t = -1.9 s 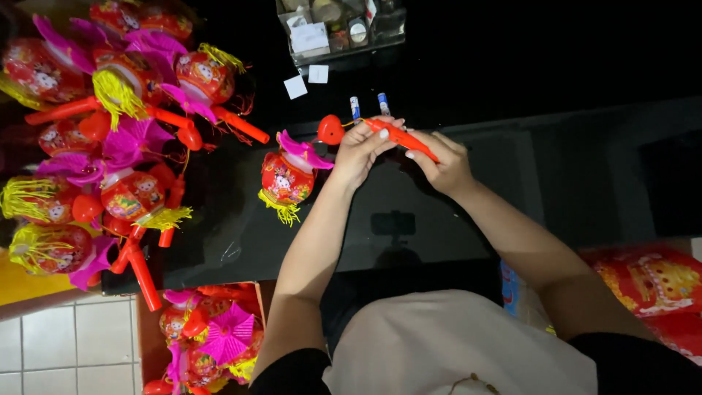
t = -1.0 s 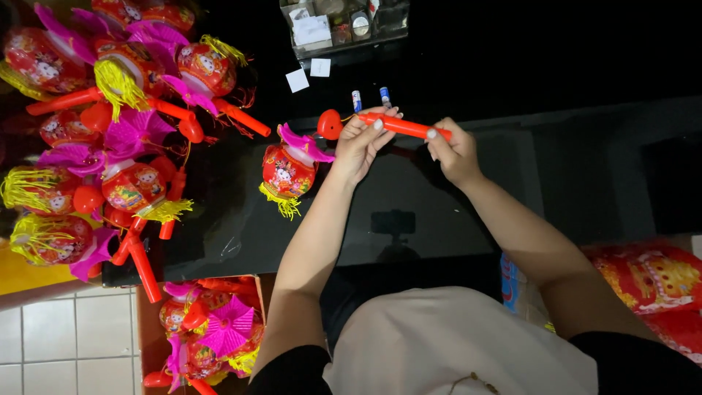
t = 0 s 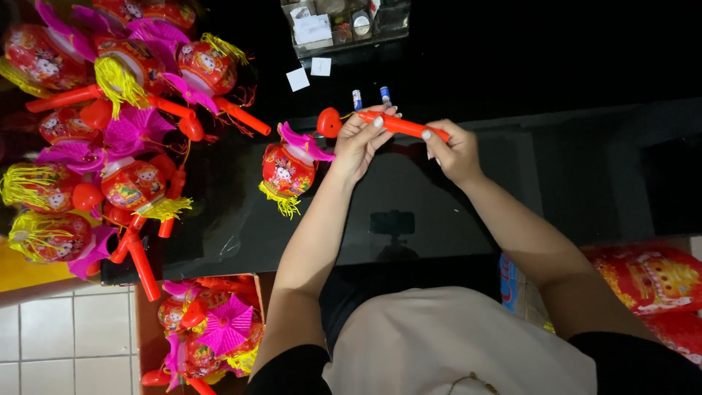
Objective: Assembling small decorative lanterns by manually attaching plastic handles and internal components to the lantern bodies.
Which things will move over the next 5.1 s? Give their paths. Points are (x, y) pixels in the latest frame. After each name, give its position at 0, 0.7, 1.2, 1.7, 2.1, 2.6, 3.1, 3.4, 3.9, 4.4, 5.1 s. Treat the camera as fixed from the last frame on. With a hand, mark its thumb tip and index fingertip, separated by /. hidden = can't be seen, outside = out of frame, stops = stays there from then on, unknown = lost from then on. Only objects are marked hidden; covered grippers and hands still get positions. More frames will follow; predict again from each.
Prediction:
red plastic handle tube: (410, 128) (410, 127) (411, 128) (408, 117) (367, 116) (359, 117) (376, 130) (379, 131) (384, 129) (370, 126) (366, 124)
blue and white battery: (385, 97) (385, 97) (385, 97) (385, 97) (385, 97) (385, 102) (406, 98) (409, 89) (409, 89) hidden hidden
blue and white battery: (356, 100) (356, 100) (356, 100) (356, 100) (356, 100) (356, 100) (356, 100) (356, 100) (356, 100) (356, 100) (381, 94)
left hand: (382, 119)/(384, 105) (379, 118)/(383, 106) (380, 117)/(383, 106) (367, 114)/(370, 112) (365, 114)/(354, 109) (353, 110)/(346, 112) (378, 119)/(368, 122) (381, 123)/(369, 124) (388, 128)/(370, 125) (373, 120)/(358, 120) (366, 117)/(355, 119)
right hand: (426, 133)/(421, 132) (421, 136)/(422, 120) (418, 138)/(422, 118) (425, 133)/(422, 112) (395, 130)/(411, 85) (382, 116)/(376, 102) (408, 102)/(410, 89) (409, 86)/(410, 68) (412, 91)/(420, 75) (393, 93)/(383, 74) (385, 107)/(385, 105)

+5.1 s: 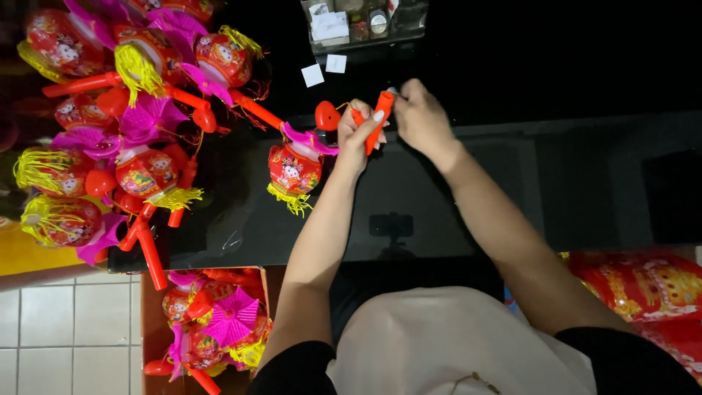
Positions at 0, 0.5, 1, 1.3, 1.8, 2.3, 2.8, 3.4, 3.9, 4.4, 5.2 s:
red plastic handle tube: (378, 122) (400, 125) (406, 134) (396, 131) (408, 115) (401, 127) (402, 122) (404, 120) (406, 120) (412, 121) (405, 125)
blue and white battery: (394, 93) (436, 107) (432, 111) hidden hidden hidden hidden hidden hidden hidden hidden
left hand: (379, 115)/(368, 116) (403, 128)/(385, 126) (412, 140)/(394, 135) (403, 124)/(387, 127) (375, 106)/(370, 103) (375, 102)/(382, 98) (381, 107)/(382, 90) (385, 108)/(382, 92) (390, 109)/(386, 93) stops
right hand: (397, 106)/(397, 105) (439, 108)/(444, 83) (431, 113)/(442, 94) (406, 135)/(413, 100) (411, 125)/(409, 101) (399, 135)/(395, 118) (411, 125)/(399, 118) (413, 123)/(407, 117) stops

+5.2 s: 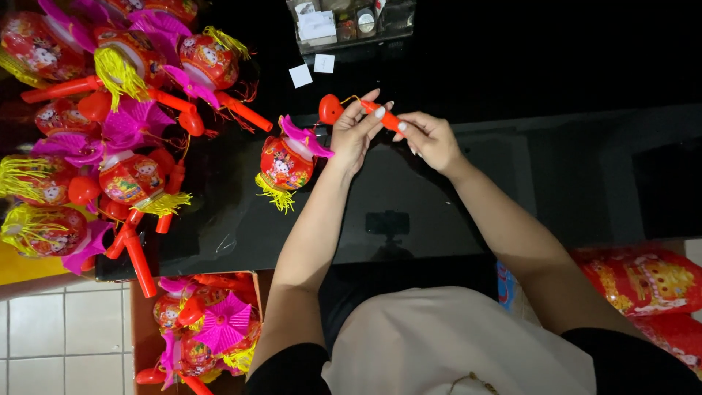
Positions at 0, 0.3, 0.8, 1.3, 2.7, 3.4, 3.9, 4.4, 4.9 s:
red lantern with pink top and yellow tassel: (286, 163) (286, 163) (286, 163) (289, 161) (292, 157) (338, 136) (356, 119) (358, 126) (361, 132)
red plastic handle tube: (396, 124) (401, 125) (401, 124) (400, 125) (411, 138) (429, 128) (434, 110) (430, 114) (424, 122)
left hand: (385, 111)/(378, 91) (383, 113)/(375, 93) (383, 114)/(374, 94) (385, 115)/(374, 93) (393, 124)/(385, 98) (369, 159)/(325, 91) (339, 95)/(359, 98) (340, 112)/(355, 109) (342, 127)/(349, 97)
right hand: (401, 125)/(395, 120) (395, 135)/(400, 122) (395, 134)/(399, 118) (393, 136)/(396, 114) (407, 122)/(398, 127) (423, 113)/(420, 119) (437, 94)/(419, 104) (432, 99)/(413, 104) (424, 107)/(409, 113)

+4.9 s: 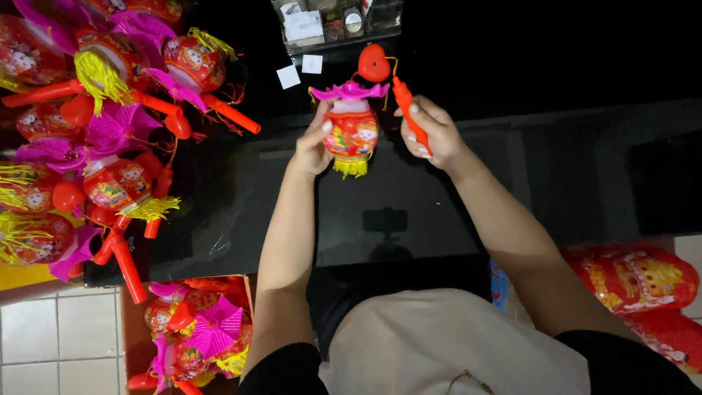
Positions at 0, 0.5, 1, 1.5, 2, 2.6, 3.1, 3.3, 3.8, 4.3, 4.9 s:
red lantern with pink top and yellow tassel: (351, 132) (367, 134) (367, 131) (369, 132) (369, 157) (374, 172) (342, 144) (317, 143) (319, 131) (319, 131) (304, 129)
red plastic handle tube: (414, 121) (408, 139) (402, 135) (404, 137) (401, 129) (432, 176) (412, 133) (407, 138) (421, 130) (410, 127) (397, 123)
left hand: (331, 127)/(337, 97) (355, 143)/(345, 99) (356, 140)/(343, 95) (357, 138)/(350, 95) (383, 181)/(374, 147) (397, 222)/(366, 150) (329, 130)/(329, 131) (337, 138)/(305, 130) (407, 108)/(411, 112) (387, 109)/(394, 98) (375, 106)/(380, 94)
right hand: (413, 106)/(398, 113) (401, 122)/(398, 123) (398, 120)/(394, 117) (403, 119)/(398, 115) (406, 152)/(406, 138) (419, 189)/(429, 165) (417, 111)/(391, 114) (404, 124)/(390, 117) (415, 117)/(404, 108) (417, 118)/(403, 101) (404, 132)/(405, 146)

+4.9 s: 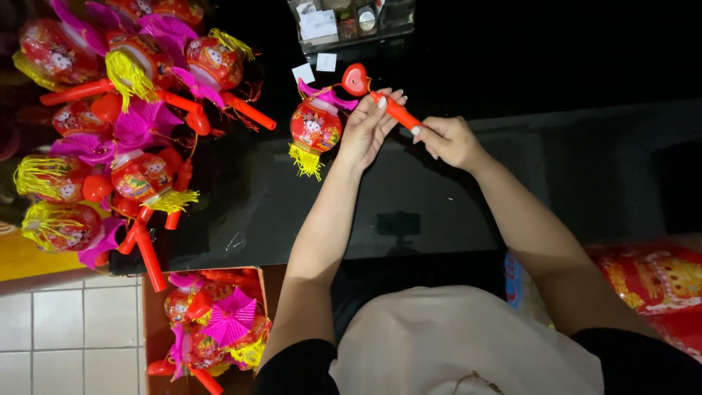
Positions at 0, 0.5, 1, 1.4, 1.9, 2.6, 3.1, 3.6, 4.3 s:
red lantern with pink top and yellow tassel: (316, 124) (313, 126) (311, 127) (309, 127) (306, 129) (305, 129) (305, 129) (305, 129) (298, 131)
red plastic handle tube: (407, 118) (408, 115) (414, 113) (412, 114) (418, 114) (420, 118) (421, 111) (409, 124) (418, 115)
left hand: (386, 101)/(391, 90) (380, 101)/(384, 91) (379, 100)/(380, 91) (378, 99)/(379, 93) (387, 103)/(383, 90) (384, 104)/(383, 100) (387, 102)/(389, 92) (371, 94)/(387, 104) (385, 106)/(392, 96)
right hand: (415, 127)/(415, 142) (425, 113)/(432, 141) (419, 120)/(429, 118) (422, 117)/(426, 121) (419, 118)/(424, 112) (422, 123)/(426, 123) (426, 114)/(429, 114) (416, 130)/(418, 122) (430, 111)/(423, 128)

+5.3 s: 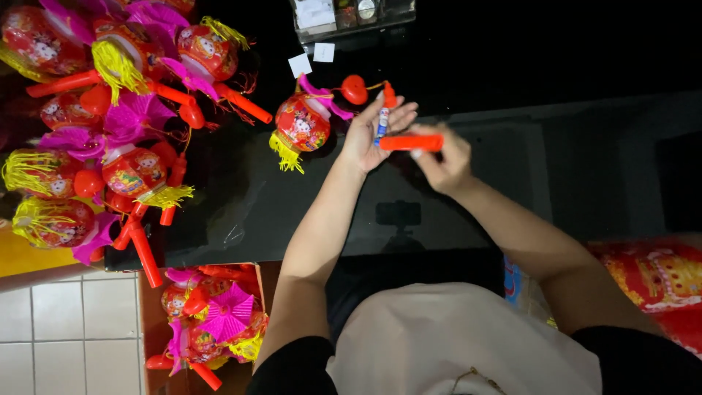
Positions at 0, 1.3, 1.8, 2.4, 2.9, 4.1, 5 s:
red plastic handle tube: (411, 143) (418, 124) (412, 92) (411, 86) (438, 87) (389, 108) (397, 108)
blue and white battery: (378, 143) (405, 129) (399, 96) (395, 80) stops
blue and white battery: (383, 122) (403, 124) (394, 94) (392, 88) (396, 95) stops
left hand: (382, 94)/(403, 99) (393, 104)/(397, 96) (367, 87)/(374, 85) (378, 94)/(381, 83) (386, 97)/(376, 102) (354, 85)/(360, 88) (361, 87)/(366, 79)
right hand: (413, 146)/(416, 132) (400, 133)/(409, 118) (400, 100)/(403, 93) (400, 94)/(407, 82) (439, 74)/(429, 70) (393, 116)/(391, 112) (395, 114)/(406, 107)

